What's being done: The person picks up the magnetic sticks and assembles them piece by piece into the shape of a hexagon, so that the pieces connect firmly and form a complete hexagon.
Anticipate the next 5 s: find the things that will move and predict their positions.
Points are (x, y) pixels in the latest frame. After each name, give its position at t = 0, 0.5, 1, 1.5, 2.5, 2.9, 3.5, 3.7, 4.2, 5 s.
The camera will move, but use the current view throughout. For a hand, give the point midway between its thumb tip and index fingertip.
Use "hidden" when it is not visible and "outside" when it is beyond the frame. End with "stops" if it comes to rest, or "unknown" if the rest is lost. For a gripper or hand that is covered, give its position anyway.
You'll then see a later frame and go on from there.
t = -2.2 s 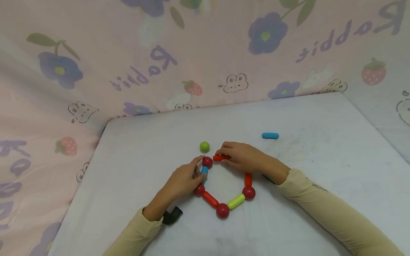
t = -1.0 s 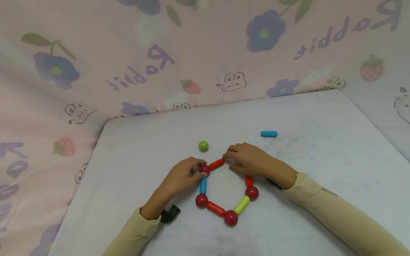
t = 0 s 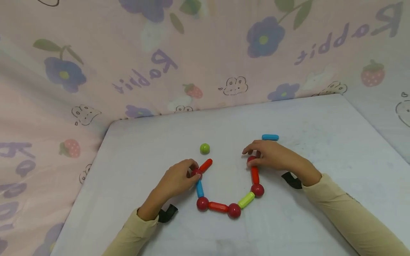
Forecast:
green magnetic ball: (204, 149) (204, 149) (204, 149) (204, 149) (207, 148) (210, 147) (219, 146) (221, 145) (221, 149) (221, 162)
right hand: (249, 161) (246, 158) (237, 146) (217, 146) (208, 151) (211, 151) (218, 150) (220, 148) (222, 152) (222, 164)

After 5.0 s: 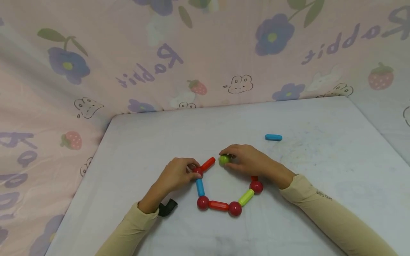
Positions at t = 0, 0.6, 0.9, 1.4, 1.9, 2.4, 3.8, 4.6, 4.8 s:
green magnetic ball: (224, 160) (223, 160) (223, 160) (219, 157) (214, 156) (213, 156) (216, 156) stops
blue magnetic stick: (274, 137) (274, 137) (274, 137) (274, 137) (271, 136) (267, 138) (233, 152) (230, 157) (230, 158)
left hand: (202, 174) (204, 174) (205, 174) (203, 176) (202, 179) (208, 168) (215, 158) (217, 161) (217, 162)
right hand: (225, 162) (223, 163) (224, 162) (257, 137) (272, 139) (268, 141) (234, 156) (231, 160) (234, 159)

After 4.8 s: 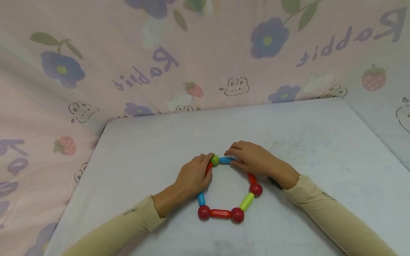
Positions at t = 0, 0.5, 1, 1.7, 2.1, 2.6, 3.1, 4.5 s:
chain of magnetic sticks and red balls: (221, 213) (221, 213) (220, 213) (221, 212) (222, 204) (222, 203) (221, 201) (222, 171)
red magnetic stick: (209, 168) (208, 166) (209, 165) (209, 165) (205, 160) (204, 164) (204, 163) (203, 142)
green magnetic ball: (215, 161) (214, 159) (214, 160) (215, 158) (211, 154) (211, 154) (210, 153) (208, 134)
blue magnetic stick: (227, 161) (228, 161) (227, 161) (228, 159) (224, 153) (224, 152) (224, 151) (221, 133)
left hand: (214, 164) (216, 159) (217, 161) (218, 160) (213, 155) (202, 182) (199, 178) (199, 154)
right hand: (231, 162) (243, 162) (243, 164) (241, 161) (237, 154) (255, 175) (251, 179) (249, 153)

